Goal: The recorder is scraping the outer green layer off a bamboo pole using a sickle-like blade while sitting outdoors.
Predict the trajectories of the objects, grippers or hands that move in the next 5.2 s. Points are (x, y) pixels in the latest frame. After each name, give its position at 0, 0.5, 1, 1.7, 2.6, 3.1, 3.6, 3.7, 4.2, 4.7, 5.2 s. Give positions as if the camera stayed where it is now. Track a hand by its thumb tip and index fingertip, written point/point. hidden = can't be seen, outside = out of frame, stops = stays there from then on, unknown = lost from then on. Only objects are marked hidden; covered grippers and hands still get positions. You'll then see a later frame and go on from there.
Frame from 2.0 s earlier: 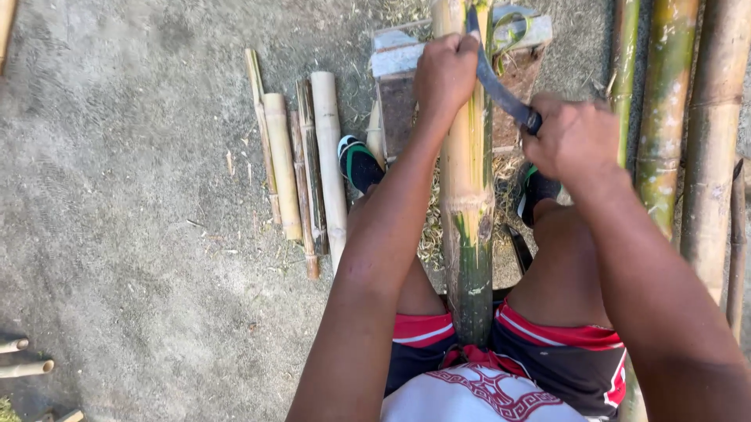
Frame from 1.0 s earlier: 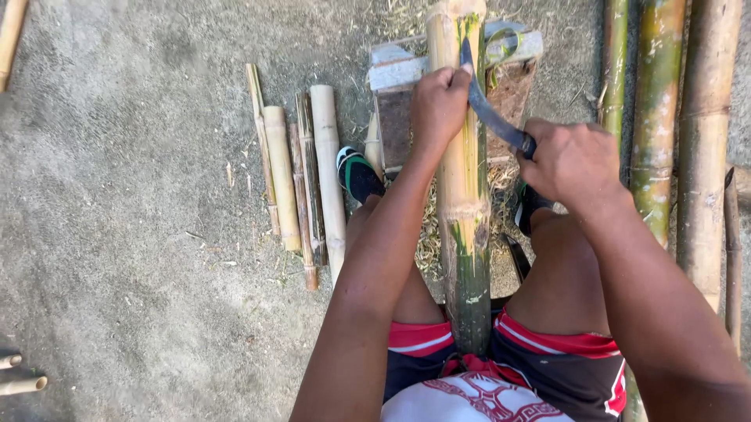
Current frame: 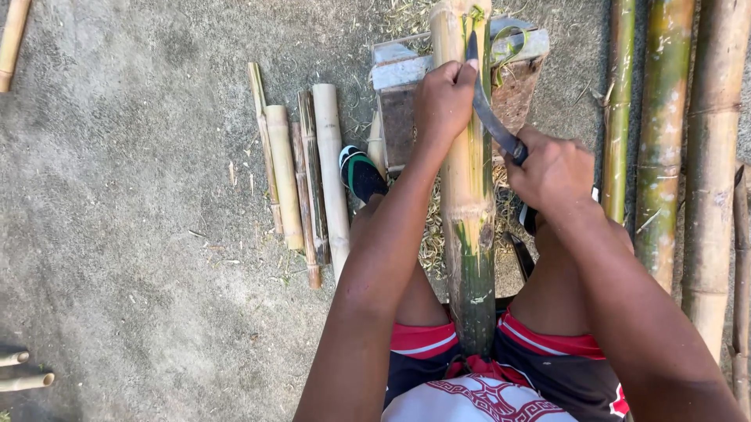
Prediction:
curved sickle blade with dark handle: (493, 124) (502, 120) (500, 121) (497, 112) (501, 117) (499, 112) (505, 134) (502, 143) (553, 47) (538, 27) (535, 21)
left hand: (473, 61)/(463, 91) (476, 61)/(471, 96) (474, 60)/(463, 96) (472, 55)/(470, 85) (471, 63)/(470, 96) (471, 60)/(469, 90) (479, 85)/(477, 114) (476, 93)/(477, 120) (425, 60)/(430, 74) outside (484, 4)/(483, 0)
right hand: (506, 154)/(518, 151) (532, 153)/(542, 145) (526, 149)/(538, 141) (514, 147)/(526, 141) (537, 148)/(543, 140) (531, 147)/(537, 138) (520, 158)/(544, 158) (513, 169)/(541, 161) (571, 80)/(566, 97) (557, 47)/(550, 76) (552, 43)/(544, 68)

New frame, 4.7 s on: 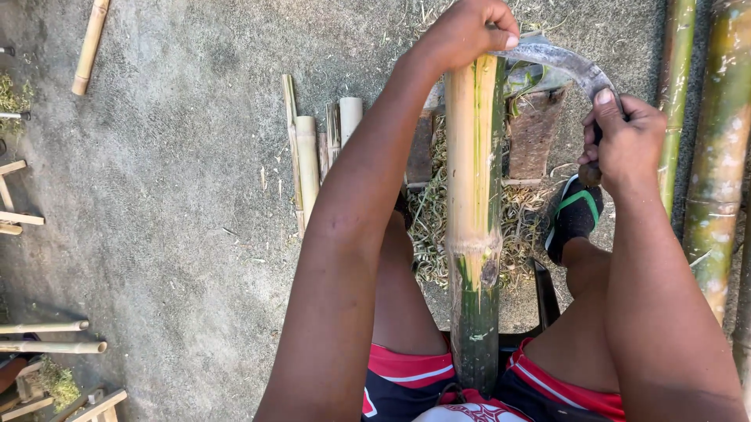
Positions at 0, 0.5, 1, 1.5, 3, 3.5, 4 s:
curved sickle blade with dark handle: (580, 68) (578, 60) (576, 66) (574, 73) (576, 75) (575, 83) (564, 99)
left hand: (516, 35)/(513, 29) (521, 39)/(521, 35) (524, 46)/(522, 37) (519, 59)/(516, 51) (524, 56)/(520, 50) (516, 70)/(515, 63) (506, 92)/(510, 78)
right hand: (601, 91)/(590, 121) (595, 85)/(585, 110) (595, 89)/(585, 115) (596, 93)/(588, 122) (595, 97)/(587, 126) (593, 104)/(586, 132) (584, 114)/(581, 144)

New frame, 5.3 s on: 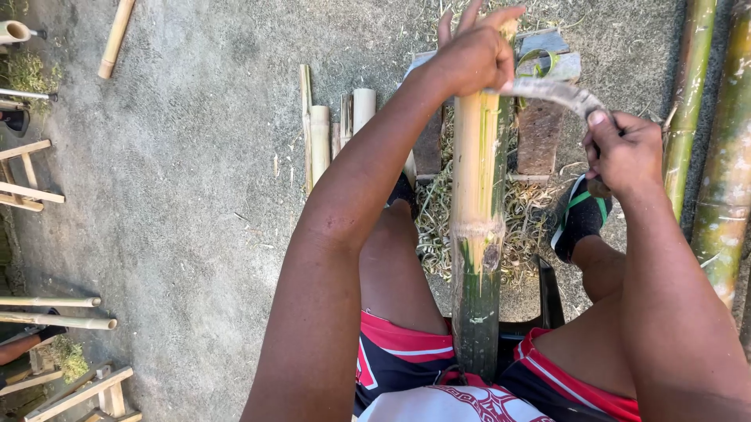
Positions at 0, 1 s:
left hand: (501, 89)/(505, 85) (501, 69)/(506, 69)

